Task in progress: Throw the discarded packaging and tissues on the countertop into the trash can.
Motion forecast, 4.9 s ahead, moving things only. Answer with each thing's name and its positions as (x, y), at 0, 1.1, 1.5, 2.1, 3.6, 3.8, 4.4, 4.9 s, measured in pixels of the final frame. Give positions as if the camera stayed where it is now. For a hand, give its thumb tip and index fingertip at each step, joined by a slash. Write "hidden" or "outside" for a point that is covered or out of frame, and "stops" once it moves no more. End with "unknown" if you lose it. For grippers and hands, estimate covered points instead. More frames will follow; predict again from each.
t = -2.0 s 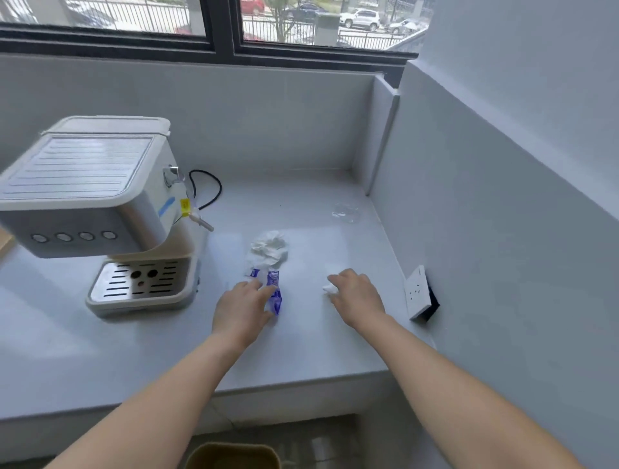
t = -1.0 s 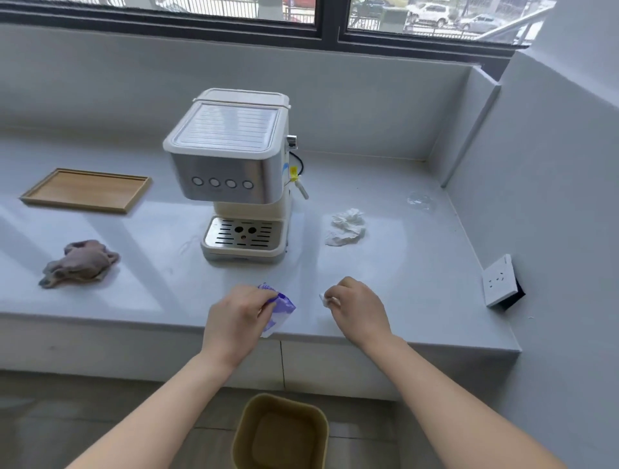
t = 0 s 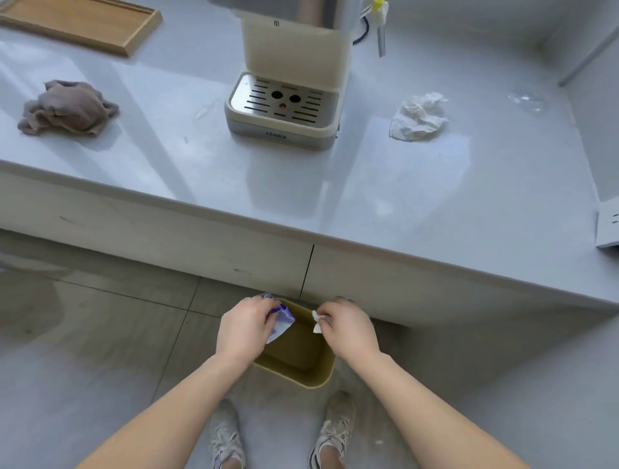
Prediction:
purple and white wrapper: (280, 320) (279, 321) (276, 336) stops
small white paper scrap: (316, 322) (308, 343) stops
clear plastic lid: (529, 101) (529, 101) (529, 101) (529, 101) (529, 101) (529, 101) (514, 100) (506, 108)
left hand: (272, 311)/(279, 307) (283, 337)/(286, 328) (279, 337)/(279, 326) (281, 334)/(280, 318) (405, 160)/(402, 147) (426, 134)/(423, 119) (424, 120)/(434, 104) (414, 119)/(415, 123)
right hand: (325, 314)/(317, 315) (315, 335)/(312, 331) (319, 335)/(316, 329) (336, 342)/(335, 327) (494, 182)/(490, 168) (515, 149)/(510, 138) (520, 96)/(528, 83) (518, 102)/(517, 99)

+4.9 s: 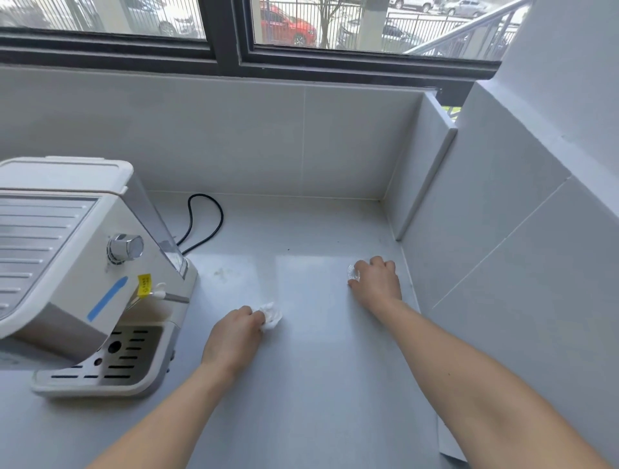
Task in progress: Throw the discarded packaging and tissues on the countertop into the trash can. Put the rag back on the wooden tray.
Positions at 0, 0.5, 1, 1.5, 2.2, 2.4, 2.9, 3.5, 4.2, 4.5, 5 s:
crumpled white tissue: (270, 315) (263, 321) (223, 358) (194, 404) outside outside outside outside stops
clear plastic lid: (354, 274) (331, 295) (302, 329) (284, 381) (254, 452) outside outside outside hidden hidden hidden
left hand: (249, 330)/(254, 330) (235, 346)/(241, 345) (153, 423)/(167, 415) outside outside outside outside outside outside outside outside
right hand: (355, 277)/(358, 269) (325, 313)/(332, 304) (271, 388)/(283, 366) outside/(244, 452) outside outside outside outside outside outside outside

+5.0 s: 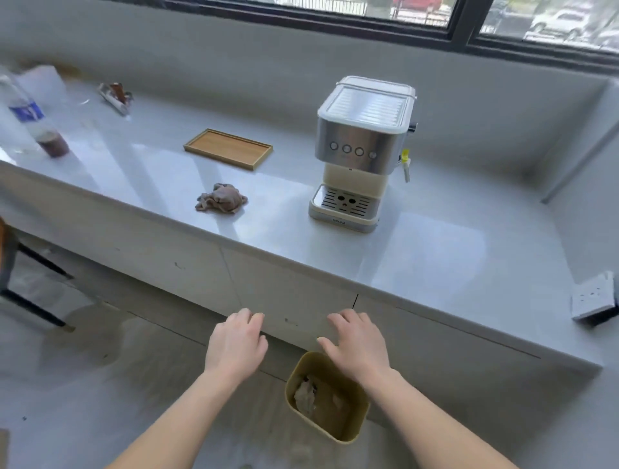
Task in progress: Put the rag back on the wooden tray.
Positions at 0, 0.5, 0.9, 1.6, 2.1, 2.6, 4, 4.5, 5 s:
gray-brown rag: (222, 199) (222, 199) (222, 199) (222, 199) (224, 198) (225, 199) (232, 146) (231, 146) (232, 152)
left hand: (261, 336)/(259, 322) (210, 287)/(209, 270) (156, 254)/(158, 240) (194, 204)/(195, 191) (206, 200)/(215, 178) (204, 194)/(212, 194) (214, 138)/(226, 137) (216, 140)/(230, 136) (216, 145)/(225, 144)
right hand: (317, 336)/(326, 317) (276, 288)/(285, 268) (228, 258)/(241, 244) (227, 208)/(231, 192) (227, 208)/(226, 181) (223, 198)/(220, 187) (229, 142)/(227, 131) (231, 145)/(228, 131) (224, 155)/(230, 137)

